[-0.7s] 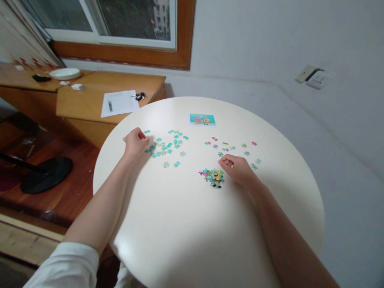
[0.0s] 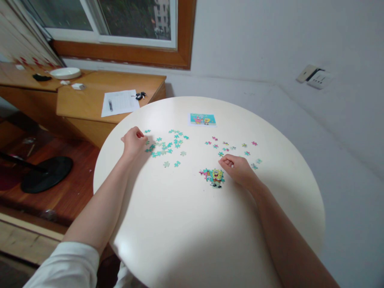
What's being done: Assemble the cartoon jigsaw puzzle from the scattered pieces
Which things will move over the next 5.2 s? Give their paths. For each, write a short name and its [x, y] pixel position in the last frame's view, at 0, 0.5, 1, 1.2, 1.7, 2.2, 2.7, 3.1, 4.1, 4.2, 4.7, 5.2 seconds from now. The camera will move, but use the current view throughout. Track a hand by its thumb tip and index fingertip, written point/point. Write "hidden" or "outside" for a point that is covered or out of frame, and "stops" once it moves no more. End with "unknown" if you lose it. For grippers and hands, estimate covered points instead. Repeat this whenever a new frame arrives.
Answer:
left hand: [144, 138]/[142, 138] [142, 134]/[136, 136] [144, 134]/[136, 136] [146, 134]/[138, 137] [147, 134]/[144, 135] [144, 136]/[141, 136] [145, 138]/[143, 138] [144, 136]/[142, 136] [147, 138]/[145, 138] [147, 138]/[146, 138] [147, 137]/[148, 136] [156, 136]/[153, 141]

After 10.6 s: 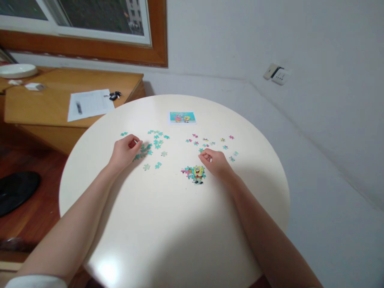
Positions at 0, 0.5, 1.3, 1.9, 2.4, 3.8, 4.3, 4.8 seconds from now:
pink and teal puzzle piece: [189, 140] [189, 140] [188, 139] [189, 140] [188, 137] [178, 172] stops
left hand: [141, 143]/[139, 146] [146, 141]/[145, 145] [187, 141]/[187, 138] [186, 140]/[185, 139] [183, 138]/[187, 138] [179, 169]/[179, 171] stops
right hand: [200, 156]/[201, 160] [206, 151]/[203, 153] [204, 151]/[200, 151] [202, 152]/[198, 152] [202, 152]/[197, 152] [202, 154]/[199, 155] [198, 158]/[195, 159] [187, 171]/[189, 168]

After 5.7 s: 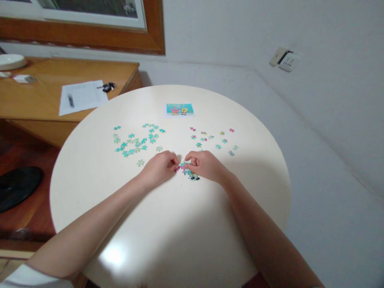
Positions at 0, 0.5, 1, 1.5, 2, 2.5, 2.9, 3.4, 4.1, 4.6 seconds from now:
left hand: [174, 166]/[177, 168] [174, 166]/[177, 168] [174, 165]/[177, 168] [173, 167]/[176, 170] [172, 165]/[175, 170] [173, 167]/[173, 171] [175, 168]/[173, 170] [173, 167]/[174, 170] [169, 149]/[163, 157] [165, 147]/[160, 154]
right hand: [184, 166]/[186, 165] [184, 166]/[186, 165] [184, 166]/[186, 166] [184, 166]/[186, 166] [184, 166]/[186, 165] [185, 166]/[186, 166] [187, 162]/[188, 166] [193, 154]/[191, 157] [199, 133]/[197, 134] [193, 128]/[196, 130]

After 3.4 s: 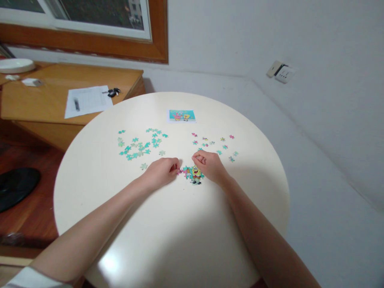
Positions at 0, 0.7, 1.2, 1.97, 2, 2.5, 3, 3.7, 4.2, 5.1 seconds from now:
pink puzzle piece: [194, 134] [194, 134] [195, 136] [191, 138] [190, 139] [184, 164] [183, 175] stops
left hand: [175, 171]/[176, 174] [172, 154]/[166, 161] [169, 151]/[163, 158] [172, 152]/[169, 158] [173, 152]/[169, 158] [173, 157]/[172, 162] [173, 156]/[171, 162] [174, 157]/[173, 162] [181, 173]/[180, 173] [181, 174]/[183, 178]
right hand: [194, 159]/[193, 162] [201, 138]/[198, 139] [195, 133]/[197, 135] [192, 139]/[189, 133] [192, 140]/[189, 134] [184, 162]/[182, 162] [181, 175]/[181, 175] [182, 177]/[183, 176] [184, 172]/[184, 171] [186, 164]/[187, 165]

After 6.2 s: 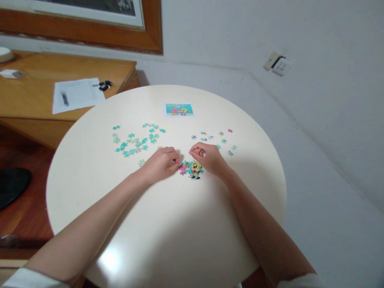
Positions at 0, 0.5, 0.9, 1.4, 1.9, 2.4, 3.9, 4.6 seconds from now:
pink and teal puzzle piece: [181, 167] [181, 167] [181, 167] [177, 170] [172, 176] hidden hidden hidden
pink puzzle piece: [183, 171] [183, 171] [183, 171] [181, 174] [179, 178] stops
left hand: [179, 163]/[177, 167] [173, 160]/[177, 165] [174, 161]/[178, 165] [173, 164]/[176, 169] [176, 163]/[177, 167] [184, 172]/[189, 168] stops
right hand: [191, 153]/[191, 155] [200, 154]/[201, 158] [202, 159]/[207, 165] [197, 157]/[204, 165] [194, 159]/[195, 164] [195, 167]/[197, 168] [195, 166]/[195, 164] [195, 166]/[194, 164]

